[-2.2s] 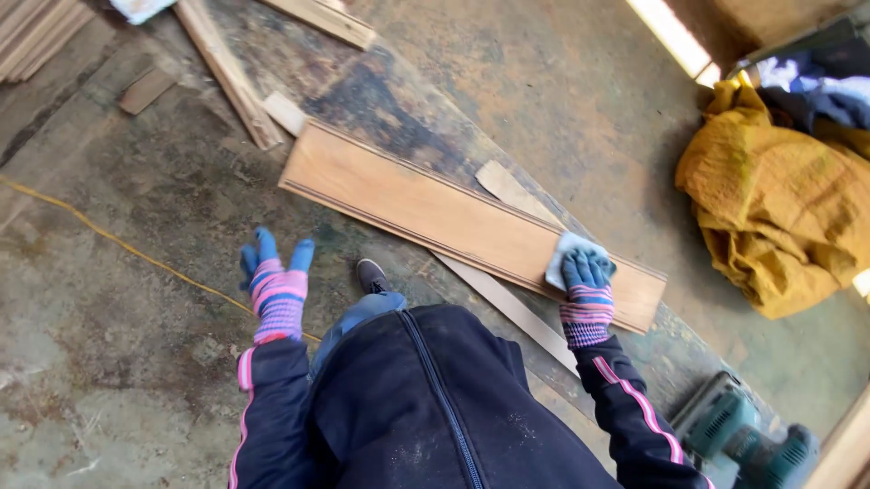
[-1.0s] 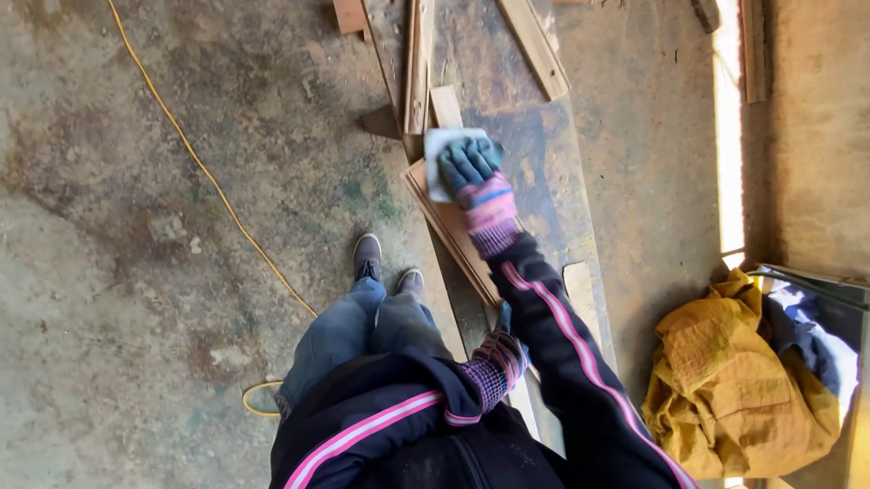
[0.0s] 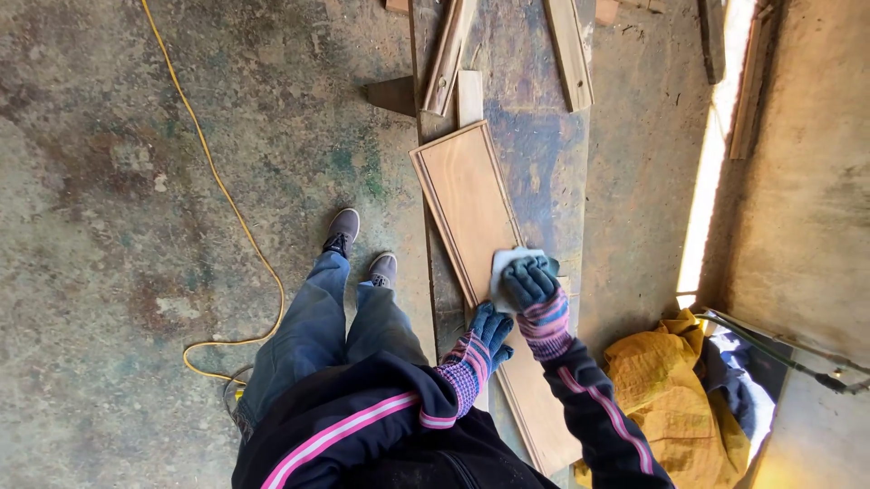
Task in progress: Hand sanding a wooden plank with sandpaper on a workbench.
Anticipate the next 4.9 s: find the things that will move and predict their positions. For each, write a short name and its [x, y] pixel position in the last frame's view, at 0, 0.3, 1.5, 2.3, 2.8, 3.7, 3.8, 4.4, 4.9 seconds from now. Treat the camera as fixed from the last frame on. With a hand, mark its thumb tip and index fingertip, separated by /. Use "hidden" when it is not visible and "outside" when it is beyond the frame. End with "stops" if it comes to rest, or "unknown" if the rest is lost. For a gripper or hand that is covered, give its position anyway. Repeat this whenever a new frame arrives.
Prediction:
folded pale blue-white sandpaper: [518, 277] [491, 153] [497, 256] [447, 166] [528, 287] [535, 403] [526, 362] [549, 336] [519, 419]
left hand: [509, 355]/[511, 322] [510, 354]/[510, 321] [510, 354]/[516, 323] [516, 359]/[509, 332] [457, 314]/[439, 298] [469, 283]/[442, 271] [461, 276]/[438, 273] [464, 265]/[451, 267] [503, 293]/[489, 274]
right hand: [516, 290]/[502, 274] [484, 170]/[474, 152] [494, 270]/[481, 251] [449, 186]/[435, 169] [521, 300]/[511, 281] [507, 402]/[537, 388] [500, 362]/[535, 356] [526, 336]/[548, 319] [509, 402]/[523, 392]

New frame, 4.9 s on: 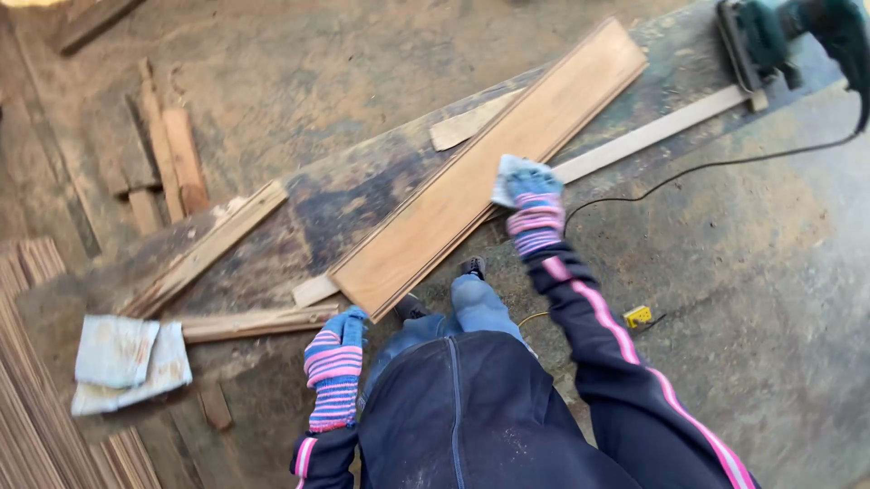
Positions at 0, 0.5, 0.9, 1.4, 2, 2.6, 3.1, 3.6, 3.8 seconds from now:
folded pale blue-white sandpaper: [523, 182] [520, 175] [498, 186] [513, 185] [442, 198] [482, 159] [482, 173] [488, 160] [573, 71]
left hand: [362, 313]/[357, 315] [417, 232]/[372, 200] [410, 231]/[365, 196] [413, 228]/[365, 195] [396, 227]/[355, 196] stops
right hand: [504, 201]/[494, 182] [520, 194]/[506, 171] [511, 185]/[501, 169] [528, 185]/[517, 167] [477, 179]/[456, 163] [491, 169]/[477, 152] [499, 185]/[477, 163] [503, 167]/[483, 149] [551, 113]/[538, 87]

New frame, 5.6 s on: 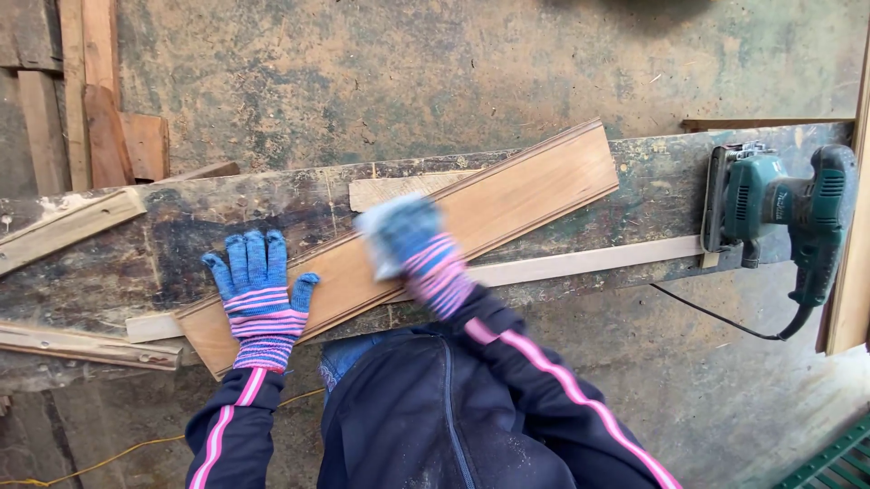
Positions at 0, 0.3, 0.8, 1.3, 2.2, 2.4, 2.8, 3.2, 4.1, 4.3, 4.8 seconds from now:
folded pale blue-white sandpaper: [394, 234] [535, 147] [484, 165] [458, 224] [477, 199] [449, 215] [459, 232] [460, 240] [542, 204] [410, 267] [522, 167]
left hand: [316, 277]/[273, 233] [315, 275]/[273, 231] [313, 272]/[270, 229] [317, 273]/[272, 229] [321, 270]/[275, 227] [320, 267]/[274, 225] [319, 266]/[272, 222] [281, 260]/[218, 260] [275, 269]/[222, 277] stops
right hand: [416, 245]/[403, 211] [527, 173]/[516, 145] [497, 194]/[479, 159] [478, 238]/[456, 213] [474, 225]/[466, 195] [462, 229]/[436, 201] [470, 250]/[451, 219] [474, 247]/[449, 241] [550, 224]/[524, 221] [435, 275]/[407, 272] [522, 189]/[498, 183]

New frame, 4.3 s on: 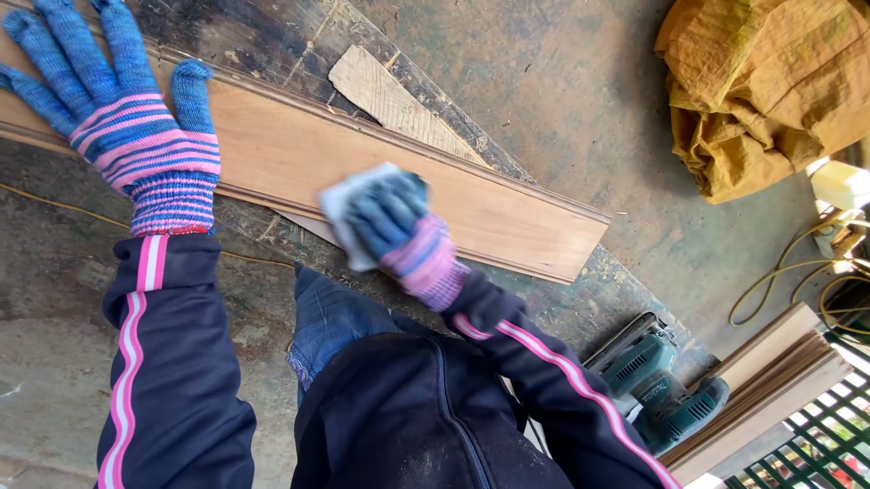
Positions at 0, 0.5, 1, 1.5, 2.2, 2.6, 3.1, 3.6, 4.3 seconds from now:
folded pale blue-white sandpaper: [368, 213] [542, 217] [559, 232] [432, 183] [485, 187] [412, 165] [354, 186] [86, 26] [216, 89]
left hand: [206, 66]/outside [206, 61]/outside [197, 59]/outside [201, 48]/outside [189, 56]/outside outside outside outside outside
right hand: [385, 242]/[363, 218] [521, 233]/[512, 211] [537, 243]/[530, 222] [434, 210]/[421, 176] [477, 216]/[476, 181] [407, 184]/[423, 149] [342, 210]/[335, 167] [115, 77]/[75, 28] [242, 129]/[221, 85]

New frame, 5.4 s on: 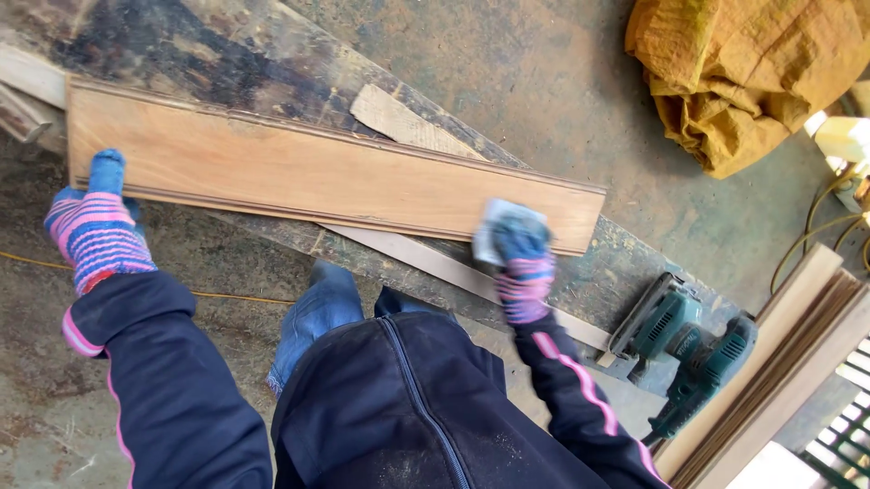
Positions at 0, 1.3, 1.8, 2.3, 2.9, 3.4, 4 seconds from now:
folded pale blue-white sandpaper: [508, 232] [396, 215] [434, 243] [395, 246] [379, 262] [306, 226] [376, 236]
left hand: [113, 227]/[93, 247] [120, 206]/[104, 218] [130, 223]/[65, 218] [258, 210]/[267, 148] [238, 229]/[247, 163] [244, 235]/[246, 167] [243, 234]/[244, 168]
right hand: [501, 253]/[489, 230] [383, 228]/[385, 198] [406, 259]/[418, 231] [457, 287]/[458, 273] [404, 263]/[428, 250] [319, 226]/[333, 211] [391, 249]/[390, 244]

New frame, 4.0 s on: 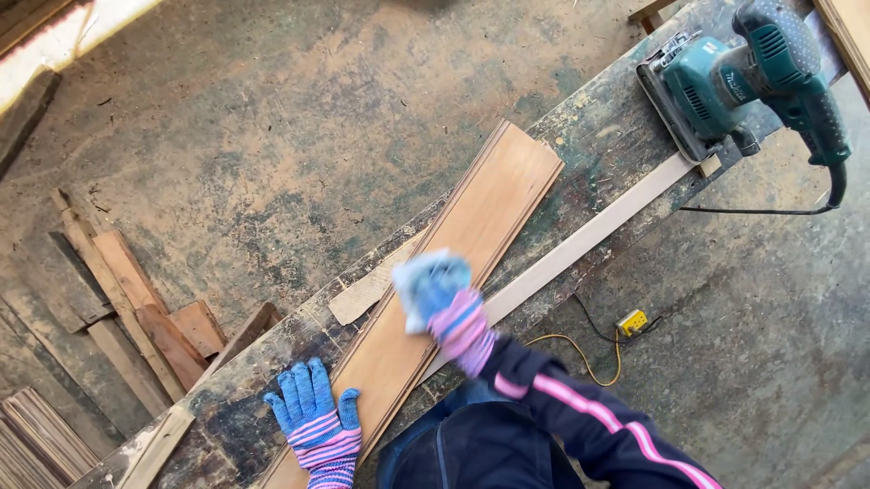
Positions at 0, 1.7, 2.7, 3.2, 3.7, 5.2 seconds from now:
folded pale blue-white sandpaper: [428, 288] [501, 128] [412, 296] [397, 319] [497, 189] [355, 386]
left hand: [356, 390]/[313, 362] [348, 383]/[306, 357] [350, 384]/[305, 357] [351, 384]/[308, 357] [349, 379]/[305, 354] [316, 420]/[269, 411]
right hand: [447, 282]/[443, 280] [524, 140]/[508, 131] [417, 294]/[407, 275] [442, 287]/[446, 290] [488, 211]/[483, 197] [378, 383]/[353, 372]

